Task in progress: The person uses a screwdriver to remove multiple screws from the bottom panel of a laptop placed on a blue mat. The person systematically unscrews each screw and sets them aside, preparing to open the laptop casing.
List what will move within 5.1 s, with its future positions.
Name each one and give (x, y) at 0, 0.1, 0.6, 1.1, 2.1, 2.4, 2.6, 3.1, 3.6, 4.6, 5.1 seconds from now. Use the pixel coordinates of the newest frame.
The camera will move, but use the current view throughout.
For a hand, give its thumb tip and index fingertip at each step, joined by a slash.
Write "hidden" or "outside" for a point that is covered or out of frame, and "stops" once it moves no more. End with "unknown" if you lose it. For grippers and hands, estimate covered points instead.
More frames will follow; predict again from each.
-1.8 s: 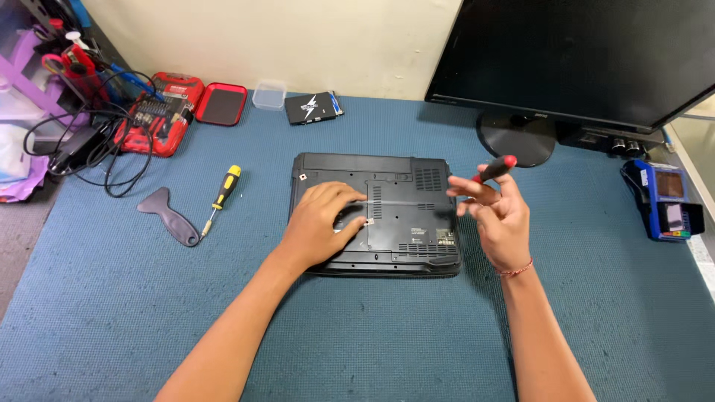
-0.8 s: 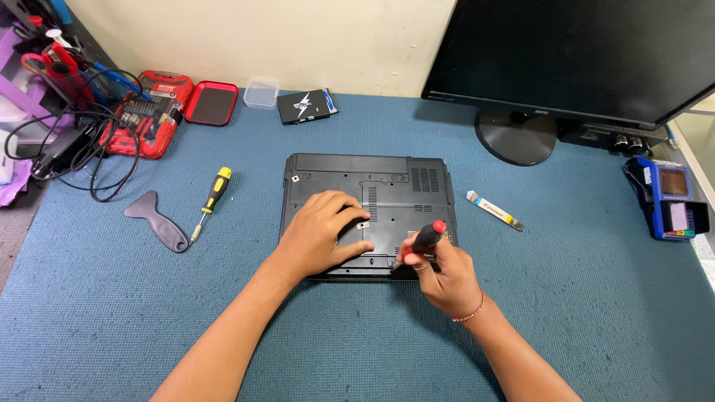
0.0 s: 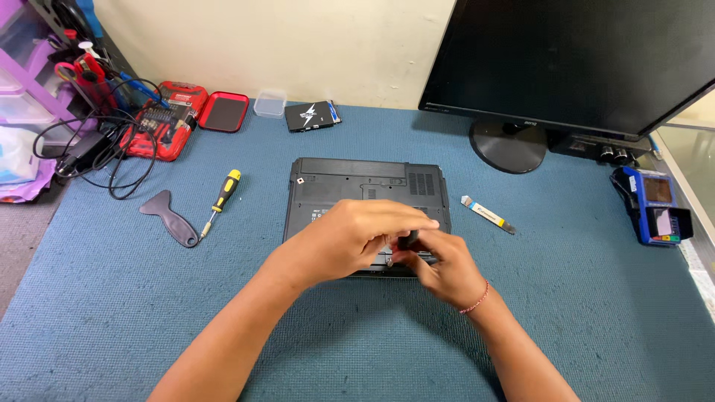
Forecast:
left hand: (401, 228)/(429, 228) (398, 222)/(421, 233) (412, 237)/(407, 240) (417, 230)/(406, 228) (412, 231)/(427, 236) (426, 241)/(414, 237) (431, 244)/(406, 232) (411, 229)/(433, 224) (428, 243)/(410, 229) (410, 244)/(437, 232) (430, 255)/(433, 213)
right hand: (393, 256)/(398, 250) (390, 256)/(394, 253) (401, 257)/(400, 264) (391, 251)/(403, 249) (410, 251)/(400, 234) (383, 264)/(399, 235) (390, 260)/(397, 250) (406, 256)/(398, 229) (394, 257)/(403, 236) (399, 257)/(397, 242) (391, 263)/(400, 249)

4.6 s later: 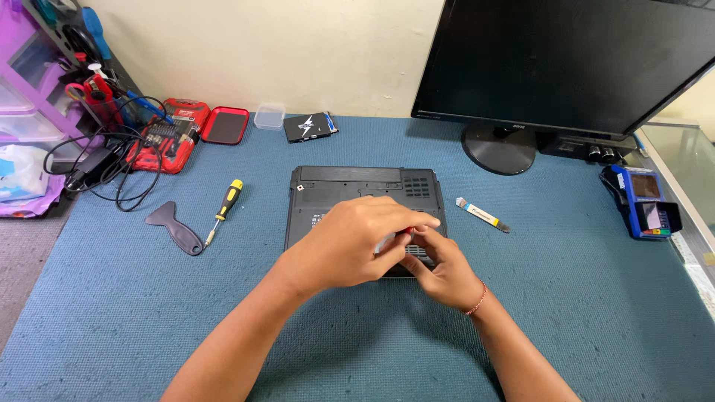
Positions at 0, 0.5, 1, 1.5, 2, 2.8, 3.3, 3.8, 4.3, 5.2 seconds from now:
red and black screwdriver: (408, 234) (402, 240) (402, 237) (446, 214) (465, 207) (457, 216) (391, 229) (370, 236) (345, 253) (347, 250)
left hand: (406, 239)/(430, 227) (425, 249)/(426, 209) (418, 238)/(399, 232) (376, 225)/(379, 224) (390, 236)/(383, 238) (395, 229)/(398, 221) (363, 207)/(362, 197) (344, 209)/(343, 191) (346, 237)/(350, 245) (363, 235)/(350, 231)
right hand: (397, 256)/(395, 242) (390, 262)/(398, 248) (388, 261)/(398, 255) (437, 229)/(445, 201) (465, 215)/(477, 189) (448, 225)/(465, 209) (383, 244)/(397, 216) (361, 252)/(373, 225) (343, 258)/(347, 255) (339, 262)/(351, 260)

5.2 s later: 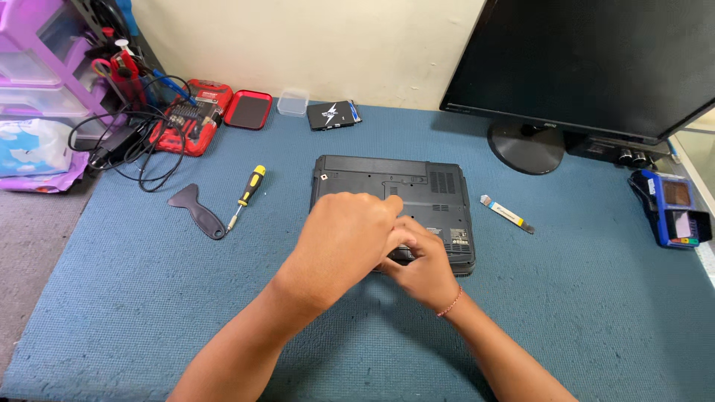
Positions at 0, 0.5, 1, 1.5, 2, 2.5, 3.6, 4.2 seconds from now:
red and black screwdriver: (377, 244) (378, 242) (382, 229) (384, 226) (388, 226) (379, 242) (465, 203) (469, 208)
left hand: (394, 229)/(379, 224) (387, 218)/(383, 207) (395, 234)/(381, 221) (416, 224)/(380, 212) (407, 228)/(386, 213) (382, 235)/(385, 232) (382, 230)/(379, 230) (393, 231)/(385, 221)
right hand: (367, 255)/(379, 253) (372, 250)/(372, 248) (375, 258)/(371, 249) (375, 252)/(380, 245) (369, 253)/(379, 247) (383, 246)/(373, 233) (465, 211)/(466, 191) (473, 208)/(473, 200)

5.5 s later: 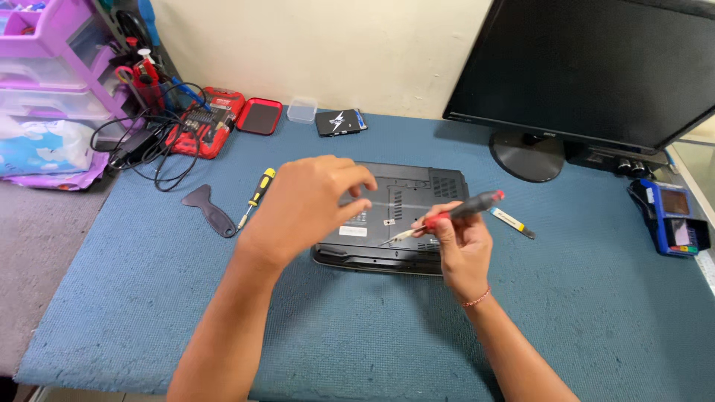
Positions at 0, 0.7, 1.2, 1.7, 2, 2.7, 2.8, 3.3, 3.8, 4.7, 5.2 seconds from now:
red and black screwdriver: (449, 216) (327, 216) (321, 229) (320, 224) (321, 219) (312, 218) (308, 218) (308, 219) (307, 217) (301, 222) (308, 220)
left hand: (362, 206)/(365, 190) (310, 208)/(313, 202) (290, 206)/(309, 189) (315, 231)/(324, 208) (324, 226)/(323, 203) (321, 223)/(312, 200) (314, 225)/(308, 196) (315, 222)/(308, 202) (286, 211)/(293, 182) (300, 223)/(301, 200) (296, 221)/(300, 188)
right hand: (441, 217)/(442, 209) (315, 228)/(316, 220) (298, 243)/(317, 234) (314, 245)/(324, 242) (321, 238)/(324, 246) (315, 237)/(320, 230) (310, 237)/(315, 231) (300, 244)/(299, 232) (310, 234)/(303, 211) (302, 239)/(293, 226) (306, 235)/(301, 228)

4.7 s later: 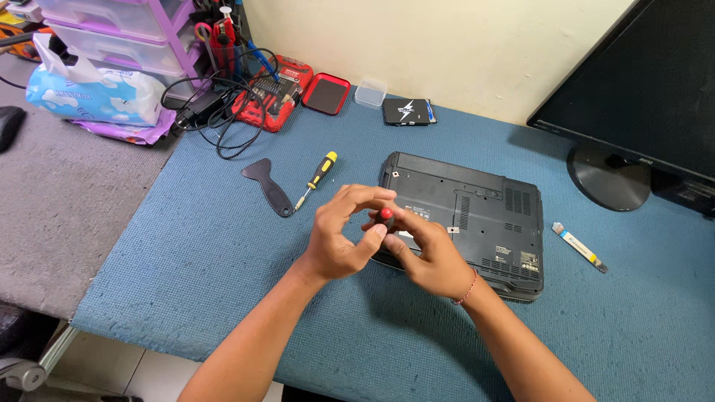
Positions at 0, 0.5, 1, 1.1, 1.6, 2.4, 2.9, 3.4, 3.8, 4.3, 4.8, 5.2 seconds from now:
red and black screwdriver: (383, 221) (391, 220) (394, 212) (405, 207) (469, 181) (457, 189) (561, 205) (563, 211) (571, 212) (581, 216) stops
black laptop: (458, 226) (458, 226) (458, 226) (458, 226) (458, 226) (458, 226) (458, 226) (467, 221) (470, 215) stops
left hand: (386, 224)/(390, 200) (381, 220)/(394, 187) (388, 216)/(382, 188) (369, 202)/(376, 184) (396, 219)/(400, 211) (403, 220)/(399, 203) (380, 209)/(374, 181) (382, 206)/(377, 176) (378, 212)/(371, 169) (365, 205)/(363, 168) (369, 205)/(366, 169) (374, 204)/(372, 166)
right hand: (378, 238)/(371, 223) (381, 234)/(378, 226) (384, 232)/(381, 207) (396, 225)/(394, 195) (460, 189)/(477, 159) (439, 194)/(465, 181) (559, 202)/(573, 205) (577, 207)/(567, 208) (589, 214)/(577, 208) (600, 213)/(579, 213) (600, 212)/(579, 206) (602, 211)/(580, 206)

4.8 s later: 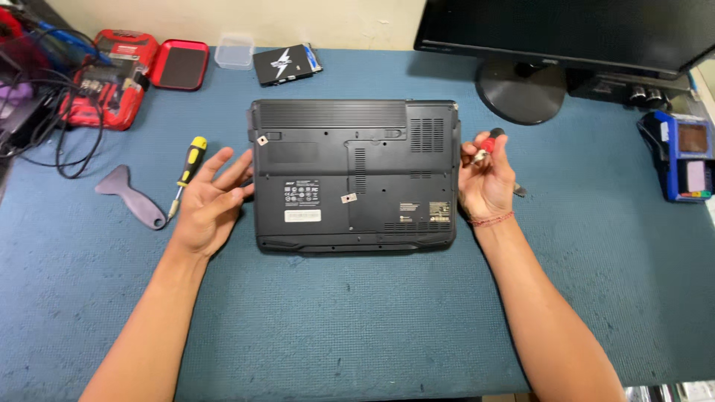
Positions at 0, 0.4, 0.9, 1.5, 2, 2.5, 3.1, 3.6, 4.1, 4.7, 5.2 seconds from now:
red and black screwdriver: (487, 146) (487, 145) (492, 149) (489, 148) (474, 150) (461, 153) (391, 187) (469, 174) (518, 173) (423, 200) (419, 201)
black laptop: (355, 176) (347, 179) (349, 182) (348, 184) (348, 181) (354, 189) (339, 193) (348, 193) (359, 190) stops
left hand: (242, 195)/(229, 152) (241, 194)/(233, 147) (240, 192)/(235, 148) (240, 190)/(235, 154) (242, 192)/(238, 158) (266, 204)/(262, 169) (285, 269)/(277, 175) (281, 255)/(270, 171) (379, 255)/(376, 227) (384, 245)/(378, 228) (382, 244)/(377, 228)
right hand: (505, 136)/(483, 134) (504, 135)/(482, 134) (510, 136)/(486, 132) (507, 137)/(484, 133) (489, 138)/(477, 138) (473, 140)/(463, 140) (380, 195)/(387, 168) (456, 181)/(469, 153) (502, 181)/(518, 156) (407, 210)/(417, 185) (400, 211)/(417, 190)

